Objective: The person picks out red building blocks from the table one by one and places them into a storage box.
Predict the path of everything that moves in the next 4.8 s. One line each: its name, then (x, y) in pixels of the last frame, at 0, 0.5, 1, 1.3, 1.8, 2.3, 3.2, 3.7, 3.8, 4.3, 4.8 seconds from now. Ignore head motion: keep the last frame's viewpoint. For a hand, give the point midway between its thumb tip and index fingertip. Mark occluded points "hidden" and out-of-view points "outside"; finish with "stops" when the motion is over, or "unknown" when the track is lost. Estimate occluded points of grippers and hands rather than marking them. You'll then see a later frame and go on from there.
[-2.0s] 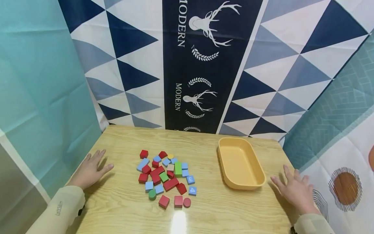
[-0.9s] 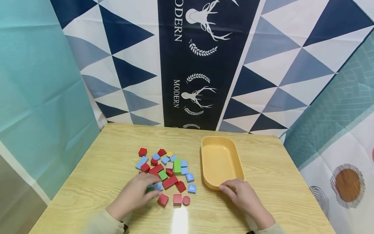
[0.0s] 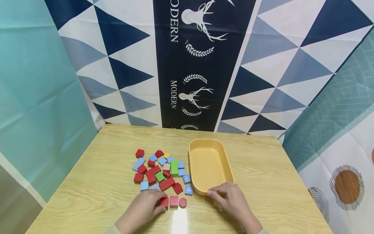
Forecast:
red cube block: (164, 202) (166, 200) (176, 188) (195, 181) (200, 179) stops
red cube block: (174, 201) (174, 201) (174, 201) (174, 201) (174, 201) (174, 201) (174, 201) (178, 204) (177, 203) (177, 195) (196, 180)
left hand: (173, 203) (174, 200) (185, 188) (203, 182) (209, 179) (207, 178) (190, 175) (190, 205) (189, 204) (187, 194) (204, 180)

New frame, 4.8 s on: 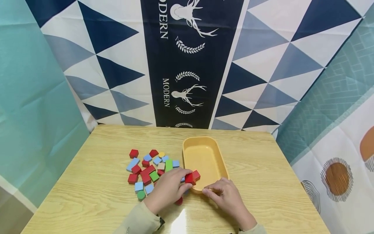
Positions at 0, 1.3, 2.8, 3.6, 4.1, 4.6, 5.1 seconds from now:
red cube block: (190, 179) (195, 166) (188, 164) stops
red cylinder block: (179, 201) hidden hidden (178, 200) (191, 182) hidden hidden
left hand: (198, 178) (201, 168) (193, 194) (186, 202) (200, 183) (202, 182) (202, 179)

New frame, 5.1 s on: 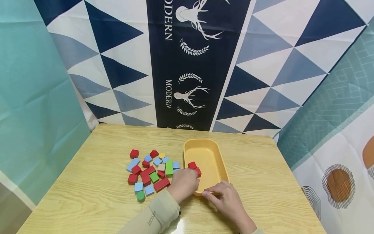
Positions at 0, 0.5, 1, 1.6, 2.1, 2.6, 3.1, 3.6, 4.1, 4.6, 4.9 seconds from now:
red pentagon block: hidden hidden hidden (173, 188) (176, 194) (176, 196) (180, 190) (186, 184) (200, 178) hidden hidden
left hand: (202, 181) (204, 180) (194, 172) (181, 186) (184, 196) (185, 197) (182, 199) (195, 184) (207, 181) (206, 174) (206, 174)

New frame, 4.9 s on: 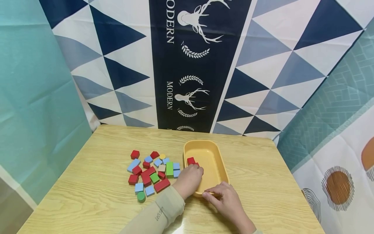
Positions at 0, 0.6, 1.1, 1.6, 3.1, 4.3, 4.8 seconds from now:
long red rectangular block: (162, 185) (162, 185) (162, 185) (162, 185) (183, 182) (199, 180) (199, 179)
left hand: (206, 175) (206, 175) (209, 179) (209, 198) (188, 184) (200, 179) (200, 178)

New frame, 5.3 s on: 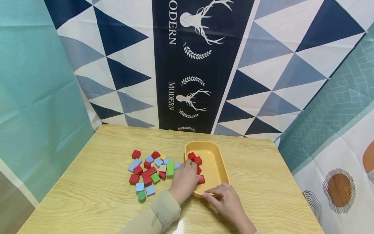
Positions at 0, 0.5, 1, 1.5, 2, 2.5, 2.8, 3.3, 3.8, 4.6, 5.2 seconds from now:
red trapezoid block: (162, 175) hidden hidden hidden (183, 183) (194, 186) (198, 185) (198, 184) (198, 189) stops
left hand: (204, 173) (176, 173) (177, 183) (174, 187) (189, 184) (202, 185) (206, 182) (207, 182) (206, 184) (209, 197) (205, 197)

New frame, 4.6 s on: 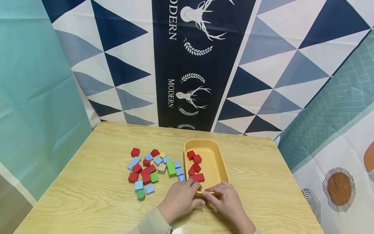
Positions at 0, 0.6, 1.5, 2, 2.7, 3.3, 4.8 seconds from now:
red cube block: (133, 177) (133, 177) (133, 177) (134, 177) (136, 178) (170, 175) (194, 169)
left hand: (208, 196) (205, 196) (190, 179) (147, 175) (141, 177) (178, 174) (201, 171)

